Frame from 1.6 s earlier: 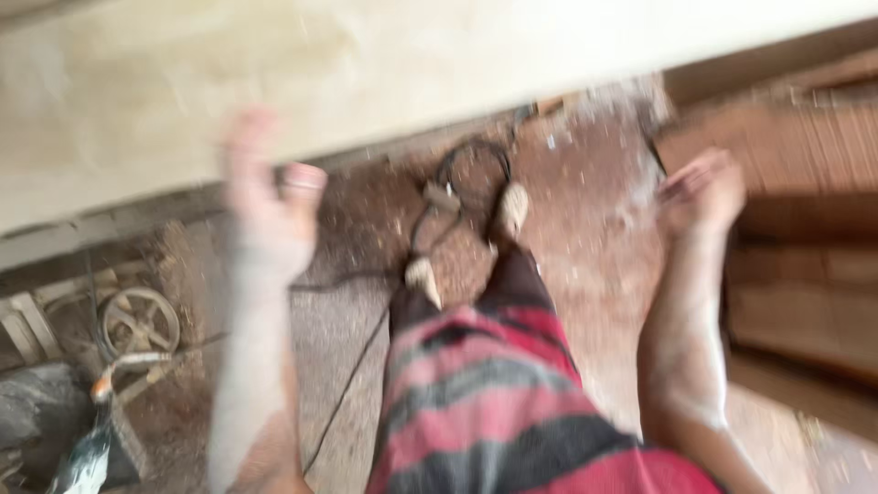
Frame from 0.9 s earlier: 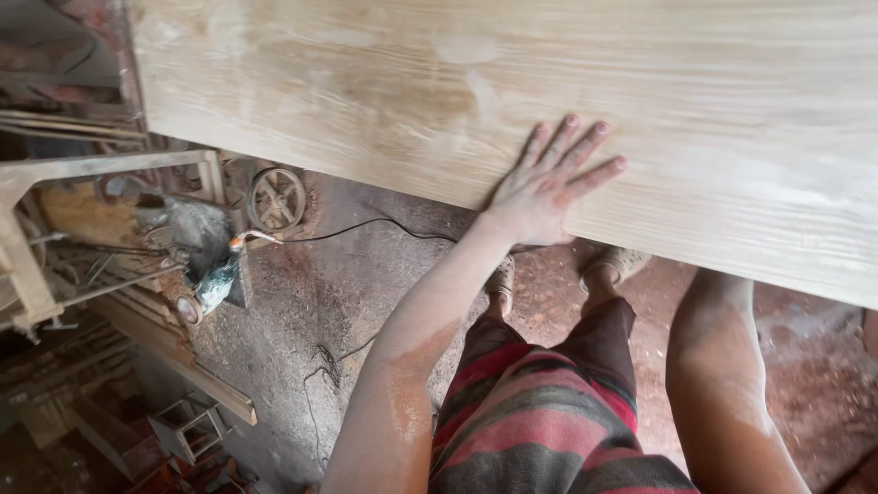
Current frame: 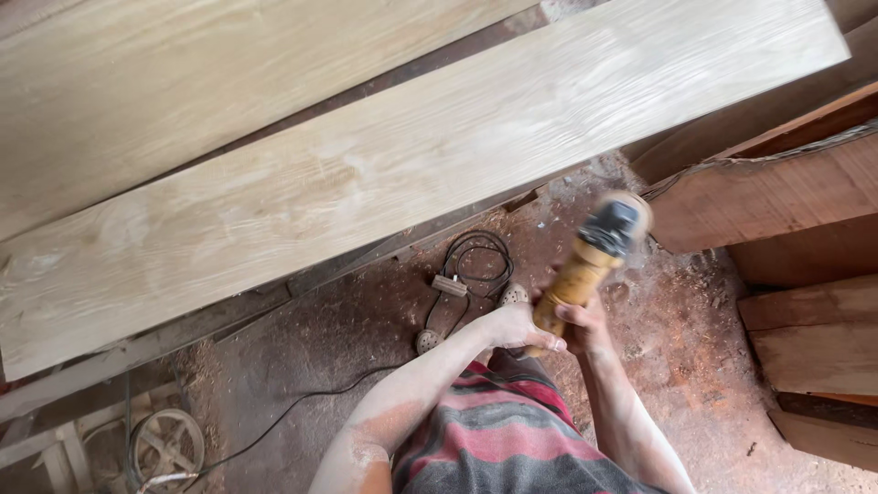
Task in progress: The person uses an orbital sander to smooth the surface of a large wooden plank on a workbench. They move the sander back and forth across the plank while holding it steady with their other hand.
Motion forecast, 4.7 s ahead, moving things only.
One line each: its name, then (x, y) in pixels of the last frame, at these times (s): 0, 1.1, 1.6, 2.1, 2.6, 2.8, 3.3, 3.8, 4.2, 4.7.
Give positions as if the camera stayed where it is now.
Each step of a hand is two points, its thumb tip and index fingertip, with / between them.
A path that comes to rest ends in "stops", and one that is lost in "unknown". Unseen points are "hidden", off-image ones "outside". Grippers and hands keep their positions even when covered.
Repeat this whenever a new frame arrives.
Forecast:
yellow electric sander: (587, 270) (512, 222) (499, 229) (438, 265) (515, 222) (516, 221) (485, 230) (447, 232) (434, 227) (550, 202)
left hand: (563, 351)/(559, 330) (491, 322)/(517, 310) (487, 331)/(505, 309) (324, 192)/(269, 148) (327, 196)/(269, 152) (326, 198)/(270, 155) (330, 195)/(270, 147) (312, 185)/(270, 162) (324, 195)/(273, 154) (328, 204)/(275, 152)
right hand: (559, 308)/(556, 264) (493, 264)/(492, 238) (477, 266)/(477, 252) (438, 304)/(444, 275) (498, 255)/(508, 239) (501, 239)/(508, 238) (472, 253)/(480, 252) (435, 257)/(443, 251) (420, 250)/(436, 239) (536, 208)/(539, 214)

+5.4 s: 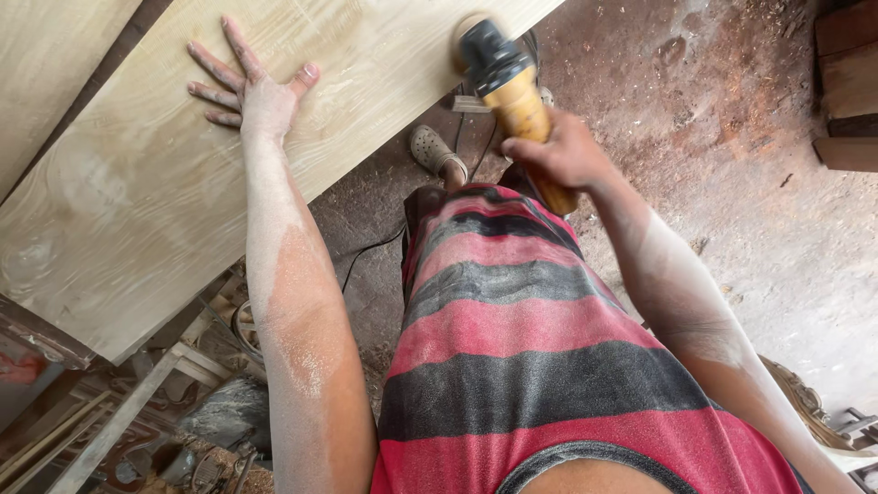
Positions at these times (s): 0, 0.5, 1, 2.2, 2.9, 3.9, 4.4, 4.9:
yellow electric sander: (519, 110) (582, 65) (543, 82) (501, 43) outside outside (551, 61) outside
left hand: (313, 78)/(221, 22) (311, 73)/(221, 22) (349, 93)/(249, 48) (345, 101)/(251, 69) (346, 109)/(254, 77) (345, 110)/(253, 80) (343, 103)/(254, 73) (339, 101)/(250, 74)
right hand: (512, 148)/(524, 131) (563, 98)/(566, 97) (532, 120)/(541, 107) (497, 81)/(509, 65) (594, 27)/(596, 25) outside (542, 100)/(552, 81) outside

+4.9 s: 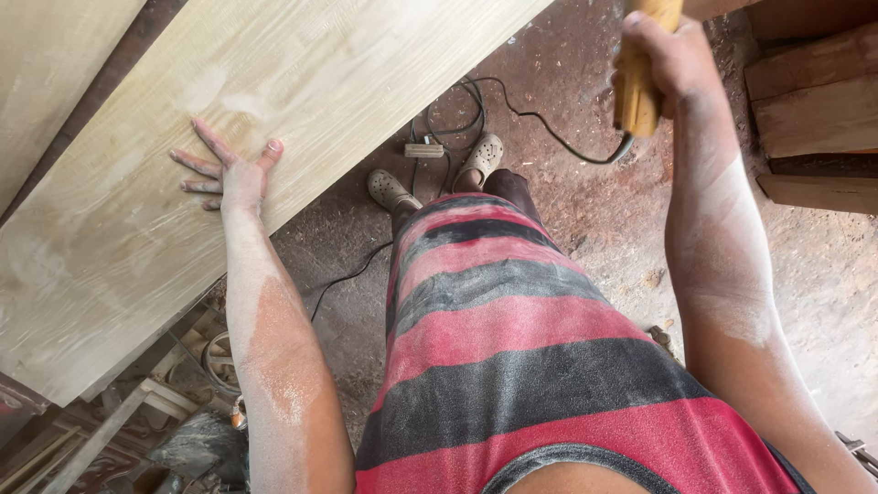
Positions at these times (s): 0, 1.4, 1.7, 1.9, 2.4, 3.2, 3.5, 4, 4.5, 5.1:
yellow electric sander: (650, 27) (514, 65) (434, 124) (398, 165) (471, 107) (426, 86) (495, 23) (379, 95) (524, 3) (380, 114)
left hand: (282, 143)/(191, 122) (306, 81)/(248, 81) unknown
right hand: (627, 28)/(630, 29) (506, 95)/(511, 88) (433, 159)/(439, 143) (397, 196)/(404, 177) (466, 135)/(471, 132) (421, 119)/(429, 111) (486, 50)/(489, 60) (380, 127)/(392, 115) (514, 27)/(519, 34) (384, 145)/(393, 136)

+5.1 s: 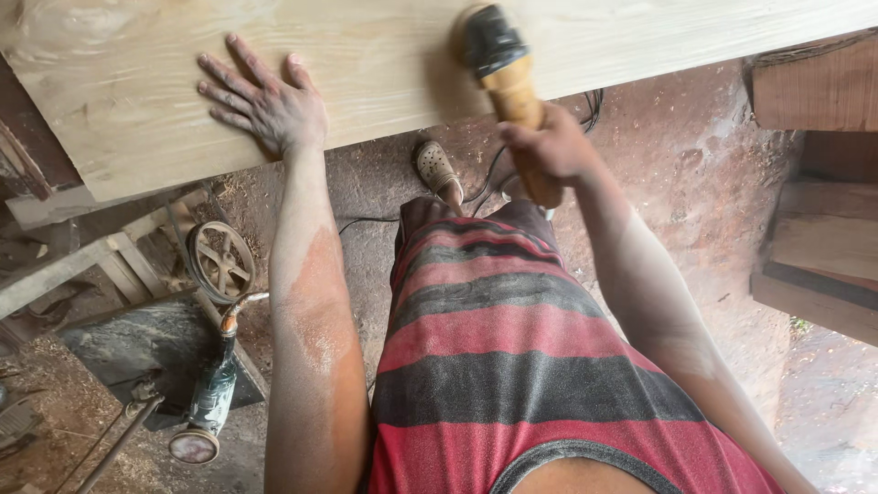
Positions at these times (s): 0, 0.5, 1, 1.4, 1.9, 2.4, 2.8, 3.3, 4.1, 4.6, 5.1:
yellow electric sander: (514, 99) (511, 108) (578, 108) (534, 122) (594, 134) (642, 119) (716, 66) (599, 35) (786, 31) (687, 62) (850, 56)
left hand: (289, 55)/(225, 37) (286, 58)/(223, 39) (290, 55)/(228, 36) (288, 48)/(223, 29) (293, 49)/(230, 31) (289, 37)/(226, 17) (379, 16)/outside (420, 24)/outside (418, 47)/outside (413, 51)/outside (412, 55)/outside
right hand: (506, 129)/(511, 124) (498, 137)/(505, 131) (560, 128)/(560, 129) (522, 154)/(527, 145) (577, 154)/(579, 152) (625, 138)/(621, 140) (694, 75)/(682, 87) (587, 62)/(592, 58) (765, 36)/(749, 48) (675, 90)/(673, 83) (838, 56)/(820, 63)

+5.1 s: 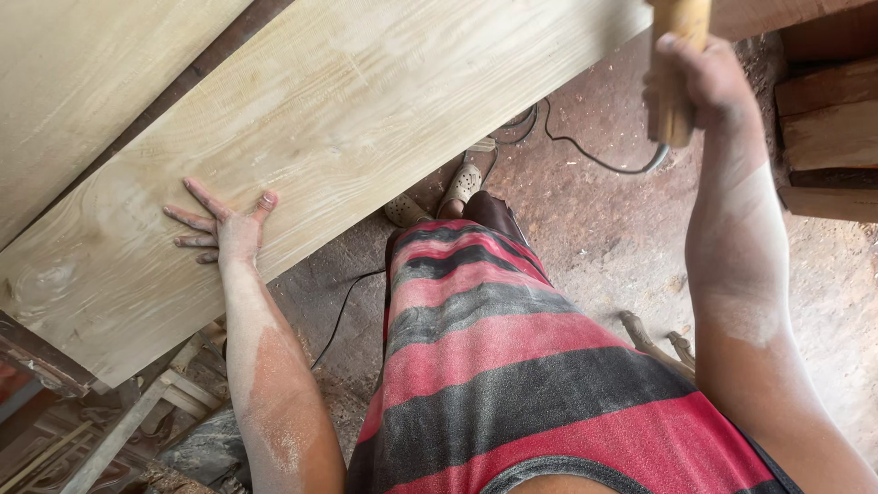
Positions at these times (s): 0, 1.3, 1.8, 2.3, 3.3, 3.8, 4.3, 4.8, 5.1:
yellow electric sander: (679, 34) (681, 40) (615, 54) (516, 123) (412, 190) (411, 189) (516, 199) (746, 296) (757, 314)
black power cord: (583, 151) (583, 151) (583, 151) (583, 151) (583, 151) (583, 151) (513, 339) (594, 335) (615, 429)
left hand: (280, 198)/(182, 183) (278, 200)/(180, 186) (276, 198)/(178, 184) (272, 192)/(173, 180) (261, 143)/(202, 135) (359, 272)/(338, 253) (516, 307)/(526, 284) (510, 267)/(504, 261) (437, 352)/(423, 340)
right hand: (662, 44)/(659, 46) outside (598, 59)/(597, 70) (508, 154)/(511, 135) (413, 220)/(418, 204) (400, 218)/(407, 204) (510, 213)/(499, 216) (789, 293)/(738, 270) (793, 294)/(760, 283)

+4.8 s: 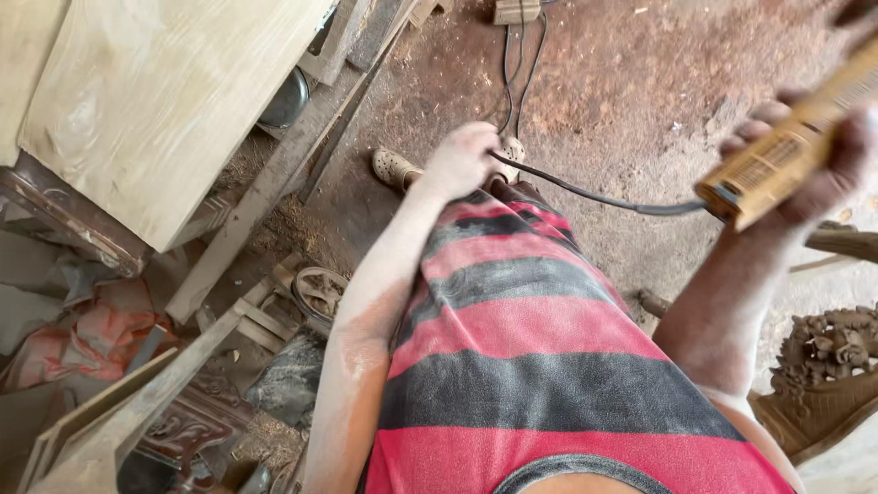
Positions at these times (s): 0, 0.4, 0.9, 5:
yellow electric sander: (803, 137) (826, 165) (660, 65) (337, 160)
black power cord: (549, 178) (517, 237) (427, 253) (320, 193)
left hand: (500, 158)/(493, 153) (399, 240)/(386, 230) (397, 232)/(393, 214) unknown
right hand: (865, 117)/(791, 105) outside/(829, 122) (663, 57)/(626, 38) (346, 193)/(353, 176)

